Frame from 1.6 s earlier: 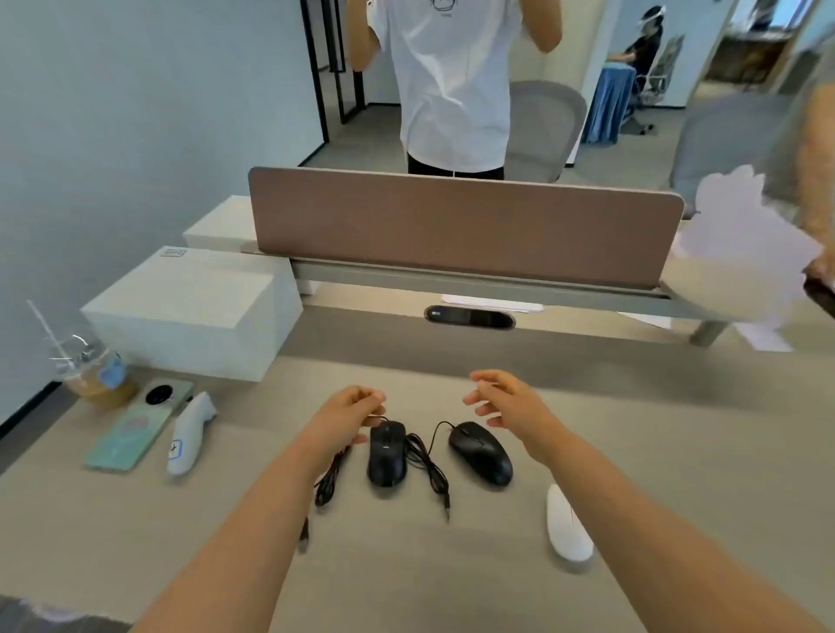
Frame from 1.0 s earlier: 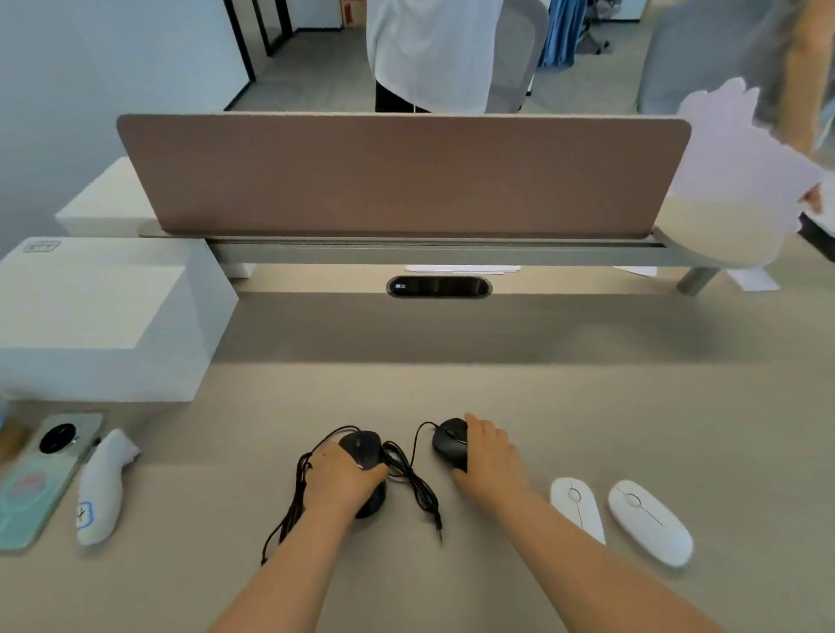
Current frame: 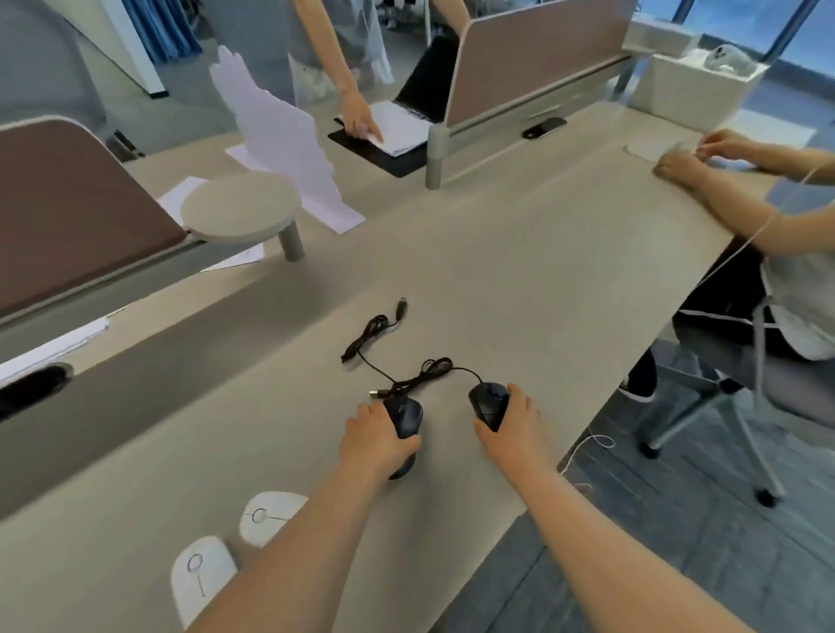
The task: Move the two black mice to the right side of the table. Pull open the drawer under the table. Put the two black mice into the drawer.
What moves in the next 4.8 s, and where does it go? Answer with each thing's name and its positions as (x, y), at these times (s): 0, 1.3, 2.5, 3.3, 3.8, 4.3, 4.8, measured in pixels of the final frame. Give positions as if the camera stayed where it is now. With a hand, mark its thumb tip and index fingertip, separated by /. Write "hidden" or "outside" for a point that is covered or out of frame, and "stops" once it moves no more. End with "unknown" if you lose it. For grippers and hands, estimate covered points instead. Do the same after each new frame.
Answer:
black wired mouse: (402, 431) (418, 441) stops
black wired mouse: (491, 406) (493, 387) (493, 387) (493, 387) (485, 383) (517, 394) (569, 392)
light wooden drawer: hidden (490, 538) (575, 570) (604, 590) (633, 596) stops
left hand: (416, 437)/(379, 410) (525, 471)/(539, 436) (540, 468)/(574, 429) (554, 473)/(573, 430) (398, 385)/(393, 365) (460, 364)/(457, 356) (535, 402)/(542, 382)
right hand: (476, 419)/(511, 385) (521, 500)/(515, 502) outside/(628, 630) outside/(677, 628) (483, 414)/(510, 375) (503, 401)/(516, 389) (552, 396)/(551, 379)

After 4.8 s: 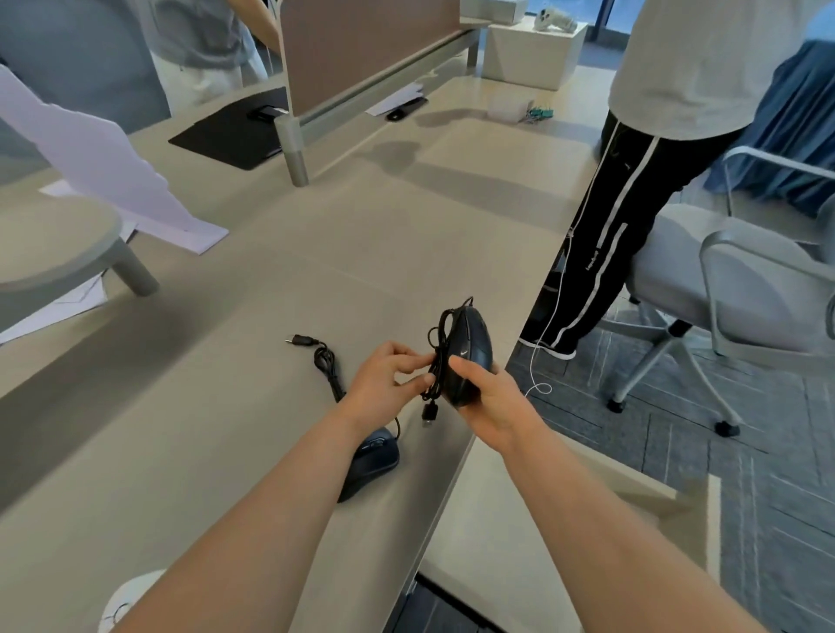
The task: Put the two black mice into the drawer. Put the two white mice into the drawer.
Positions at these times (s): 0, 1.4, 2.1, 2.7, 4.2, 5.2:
black wired mouse: (370, 461) (511, 442) (567, 500) (569, 514) stops
black wired mouse: (466, 354) (597, 455) (610, 518) (616, 532) (638, 548) (638, 548)
white wireless mouse: hidden hidden hidden hidden outside (555, 579)
white wireless mouse: (130, 600) (130, 600) hidden hidden (152, 611) (617, 601)
left hand: (432, 373)/(435, 351) (516, 463)/(471, 416) (567, 507)/(517, 482) (522, 503)/(514, 472) outside (555, 611)/(539, 541)
right hand: (444, 362)/(446, 345) (575, 457)/(578, 448) (588, 530)/(621, 532) (601, 545)/(644, 548) outside/(161, 537) (596, 610)/(633, 600)

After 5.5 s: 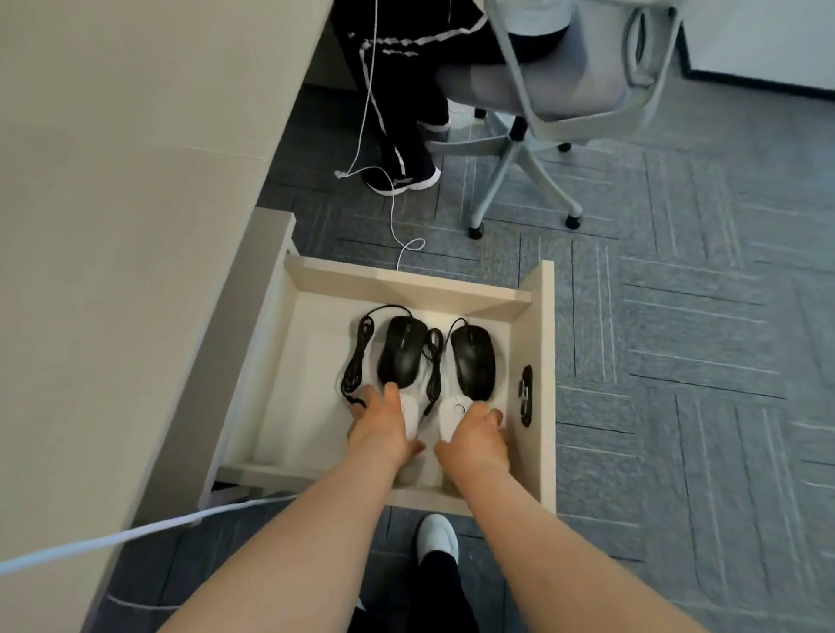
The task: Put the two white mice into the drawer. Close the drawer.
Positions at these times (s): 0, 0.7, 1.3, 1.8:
white wireless mouse: (406, 416) (391, 435) (391, 435) hidden
light wooden drawer: (394, 382) (394, 382) (336, 385) (287, 370)
left hand: (421, 442)/(391, 392) (232, 253)/(206, 192) (218, 280)/(204, 223) (209, 274)/(207, 225)
right hand: (445, 441)/(471, 413) (476, 385)/(543, 357) (411, 358)/(415, 365) (305, 322)/(285, 348)

